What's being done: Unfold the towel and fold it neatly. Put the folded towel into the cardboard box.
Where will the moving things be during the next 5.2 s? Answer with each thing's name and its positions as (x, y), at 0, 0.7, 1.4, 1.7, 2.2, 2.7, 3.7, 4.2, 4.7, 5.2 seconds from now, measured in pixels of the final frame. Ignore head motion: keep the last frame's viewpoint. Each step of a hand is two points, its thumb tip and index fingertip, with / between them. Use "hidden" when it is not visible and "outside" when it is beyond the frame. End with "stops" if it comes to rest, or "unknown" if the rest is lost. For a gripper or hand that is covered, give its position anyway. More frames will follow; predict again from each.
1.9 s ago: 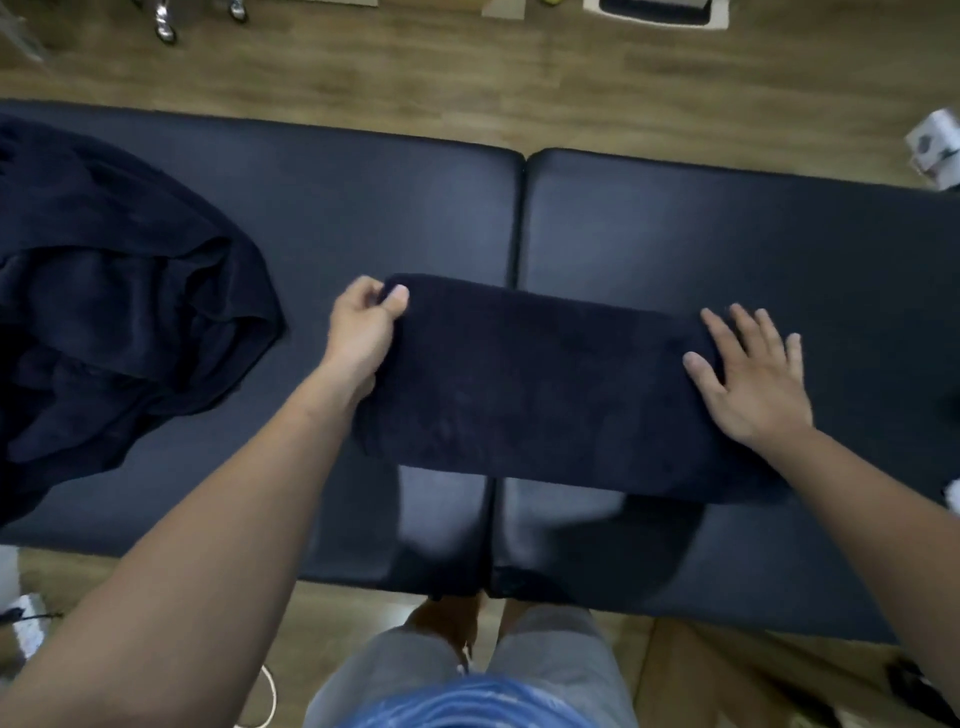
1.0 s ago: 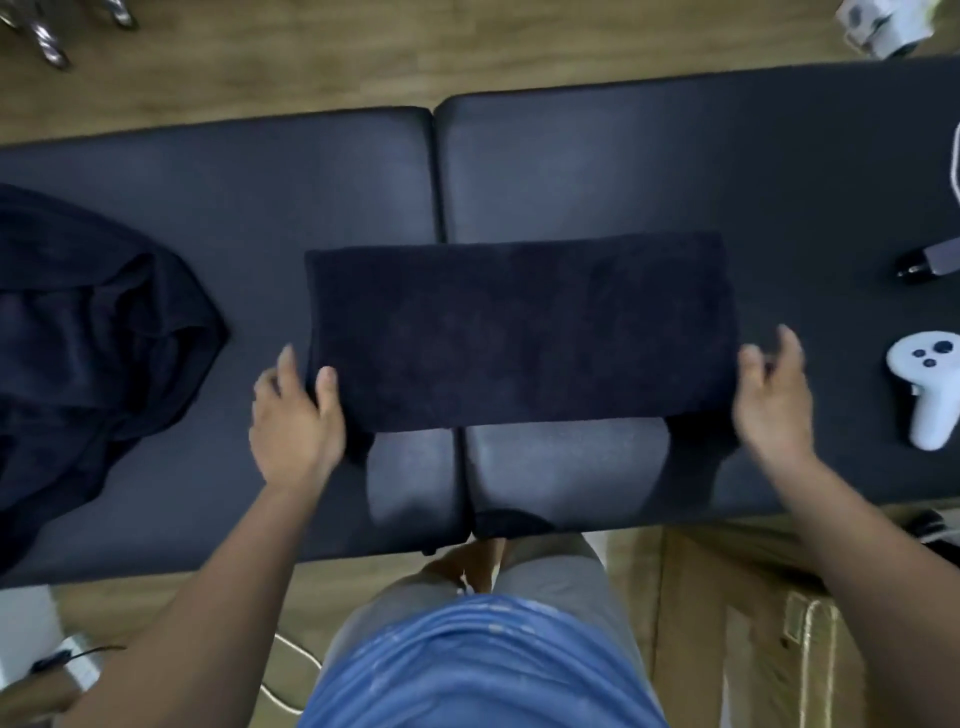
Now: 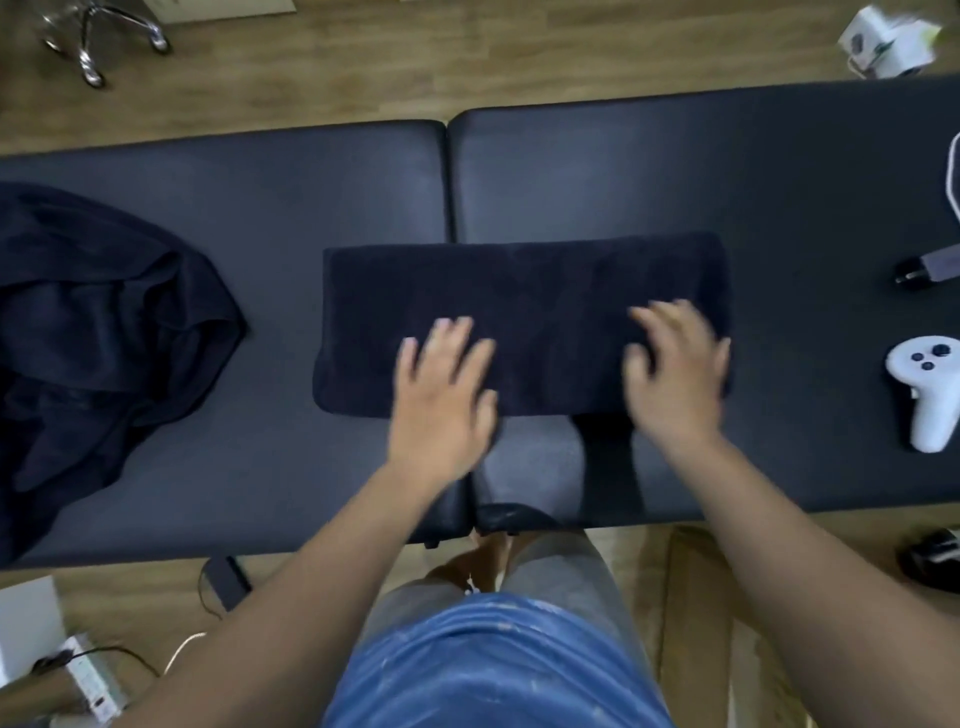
folded navy towel: (525, 327) (525, 327) (524, 342) (532, 409) (855, 622) outside (890, 712) (859, 686) stops
left hand: (484, 394)/(480, 347) (481, 327)/(460, 275) (402, 309)/(390, 316) (413, 358)/(398, 365) (788, 510)/(744, 478) outside (936, 649)/(926, 630) (873, 630)/(907, 618) (809, 609)/(807, 587) (813, 633)/(856, 643)
right hand: (638, 350)/(637, 315) (564, 301)/(572, 256) (679, 338)/(679, 344) (705, 442)/(701, 434) outside outside outside outside outside (814, 727)/(852, 727)

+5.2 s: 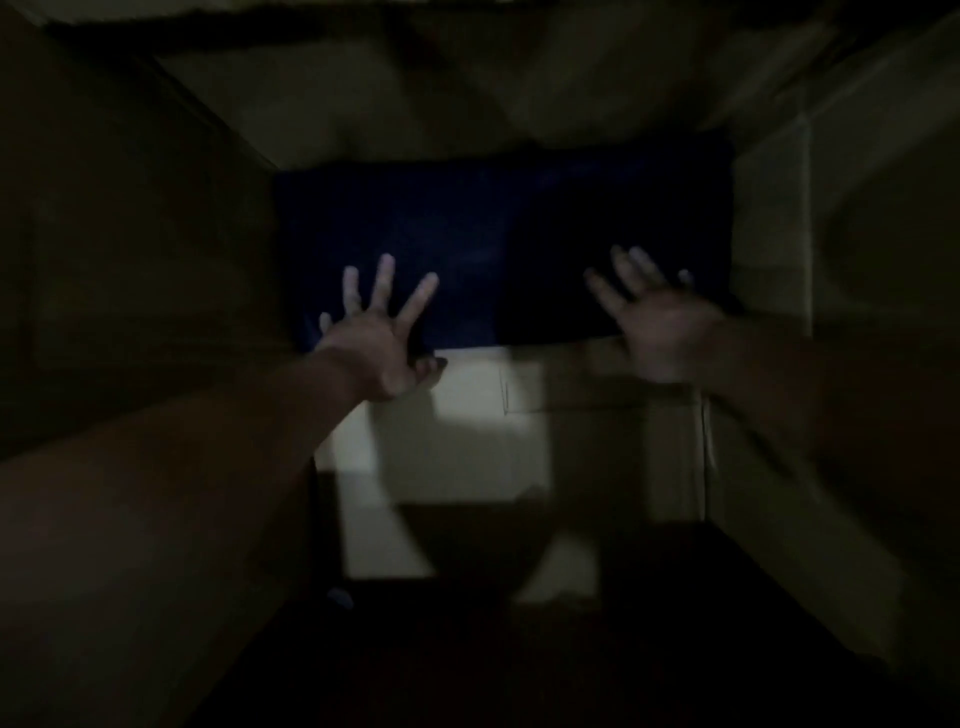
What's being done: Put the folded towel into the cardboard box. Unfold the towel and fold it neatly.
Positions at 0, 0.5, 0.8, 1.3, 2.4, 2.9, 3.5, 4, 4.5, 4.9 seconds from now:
left hand: (432, 366)/(428, 278) (282, 359)/(194, 140) unknown
right hand: (612, 350)/(592, 274) (888, 305)/outside unknown

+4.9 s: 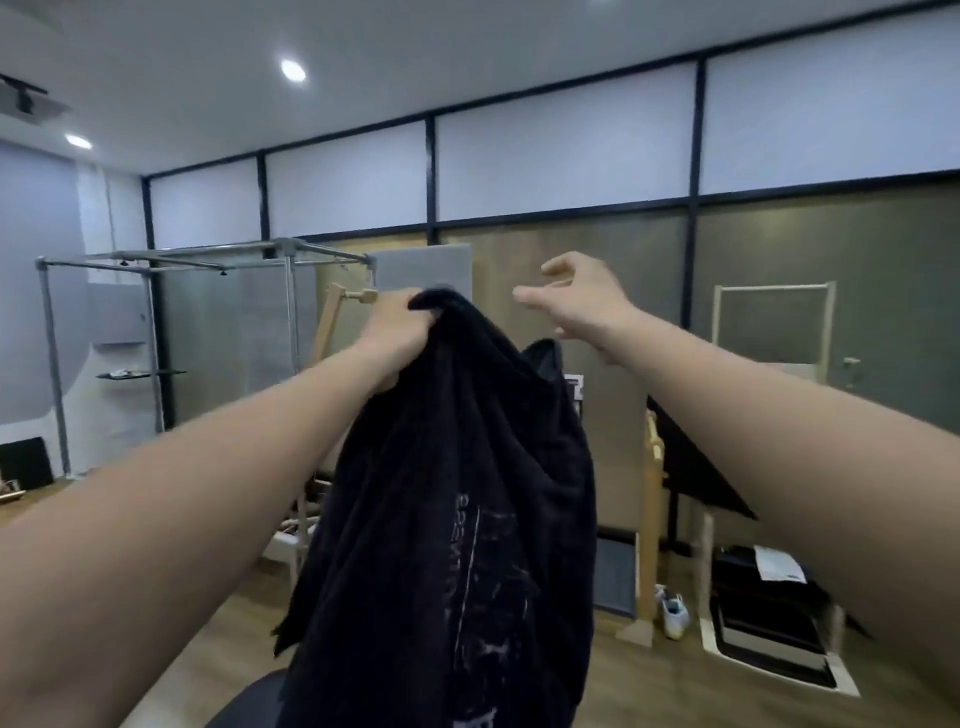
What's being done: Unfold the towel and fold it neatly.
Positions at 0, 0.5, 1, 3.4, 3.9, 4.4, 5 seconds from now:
navy towel with white logo: (458, 525) (639, 449) (714, 474) outside outside outside outside
left hand: (436, 313)/(454, 312) (600, 370)/(564, 347) (615, 270)/(637, 250) unknown
right hand: (512, 292)/(536, 277) (681, 183)/(677, 189) (879, 258)/(901, 262) outside outside outside outside

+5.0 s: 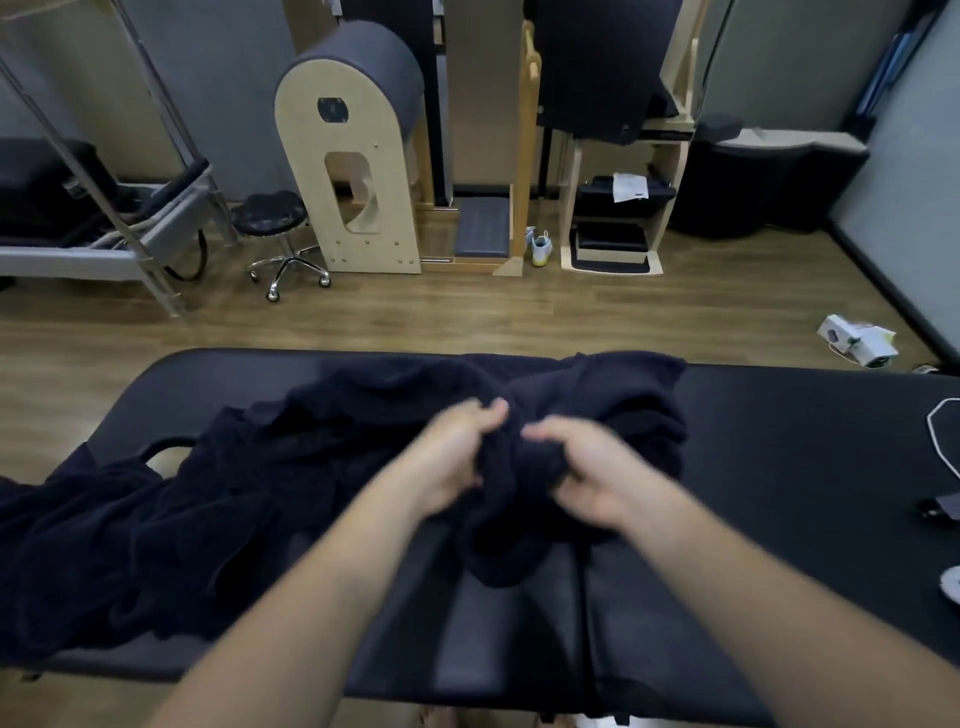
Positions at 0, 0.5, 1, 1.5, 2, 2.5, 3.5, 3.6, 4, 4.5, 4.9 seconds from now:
navy towel with white logo: (502, 443) (508, 449) (525, 450) (528, 432) (531, 436) (540, 395) (521, 429) (514, 432) (532, 445) (634, 455) (687, 458)
left hand: (507, 395)/(502, 415) (490, 511)/(502, 485) (281, 453)/(301, 450) (546, 478)/(562, 450) (479, 404)/(492, 402) (534, 273)/(552, 268) (486, 436)/(546, 447) (480, 460)/(542, 471) (513, 541)/(500, 523) (628, 500)/(615, 488) (714, 547)/(683, 504)
right hand: (523, 440)/(507, 434) (522, 516)/(520, 504) (800, 407)/(860, 407) (516, 439)/(511, 440) (554, 427)/(543, 424) (647, 328)/(631, 298) (636, 441)/(625, 428) (666, 415)/(669, 412) (713, 407)/(708, 372) (671, 448)/(671, 441) (694, 450)/(699, 440)

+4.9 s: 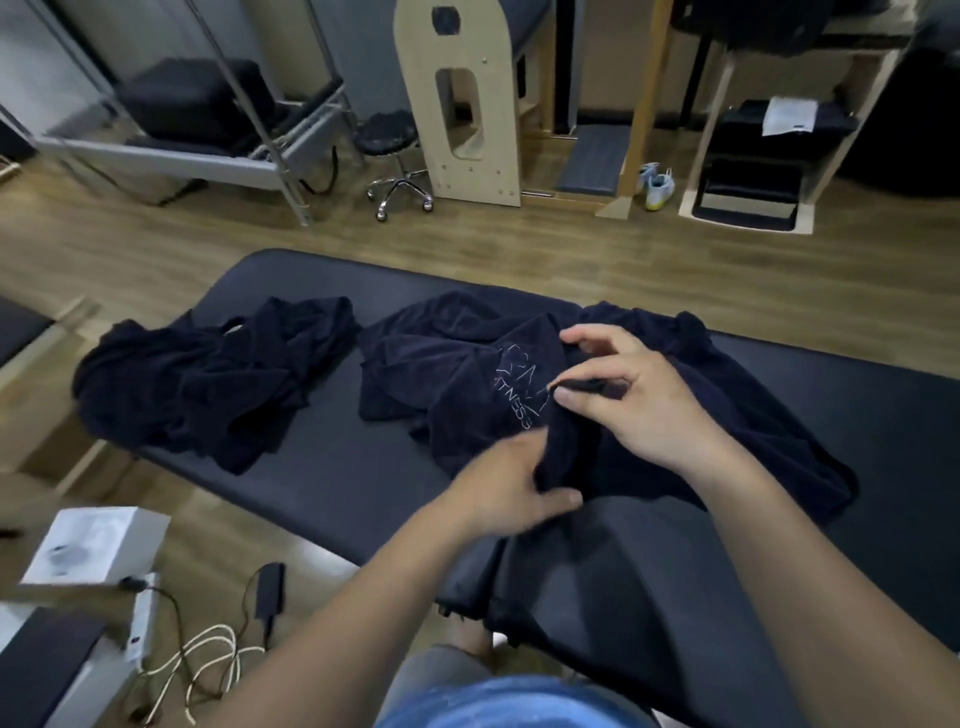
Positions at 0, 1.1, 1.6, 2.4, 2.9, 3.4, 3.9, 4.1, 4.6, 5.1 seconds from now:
navy towel with white logo: (562, 405) (531, 374) (529, 374) (528, 400) (515, 401) (515, 392) (504, 392) (502, 396) stops
left hand: (575, 501)/(572, 456) (559, 425)/(563, 346) (538, 388)/(544, 375) (473, 414)/(494, 386) (450, 457)/(460, 442) (520, 430)/(514, 407) (498, 356)/(517, 354) (506, 348)/(516, 343) (506, 350)/(530, 357) (505, 362)/(537, 343)
right hand: (553, 394)/(546, 382) (619, 361)/(604, 371) (542, 431)/(526, 414) (582, 406)/(580, 402) (642, 366)/(644, 350) (519, 411)/(505, 403) (503, 371)/(512, 368) (505, 360)/(518, 358) (486, 356)/(495, 340) (494, 332)/(506, 326)

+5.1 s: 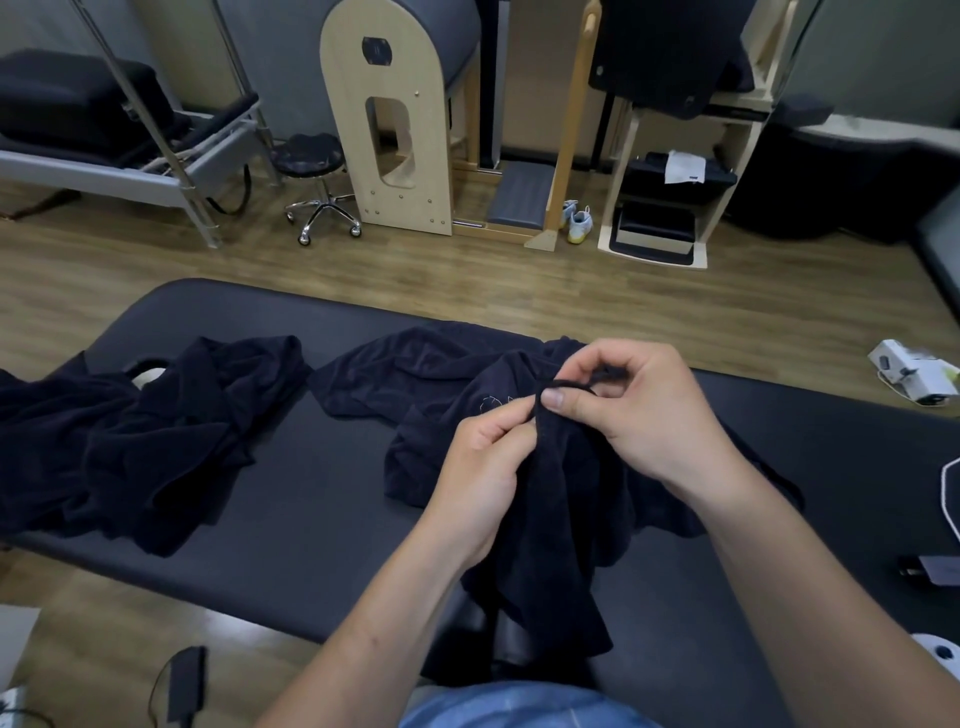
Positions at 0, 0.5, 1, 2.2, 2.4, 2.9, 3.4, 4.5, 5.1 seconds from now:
navy towel with white logo: (540, 465) (536, 466) (599, 349) outside outside outside outside (457, 336) (400, 406)
left hand: (542, 424)/(573, 402) (544, 418)/(579, 394) (410, 297)/(434, 282) unknown
right hand: (539, 396)/(555, 390) (545, 396)/(544, 377) outside unknown

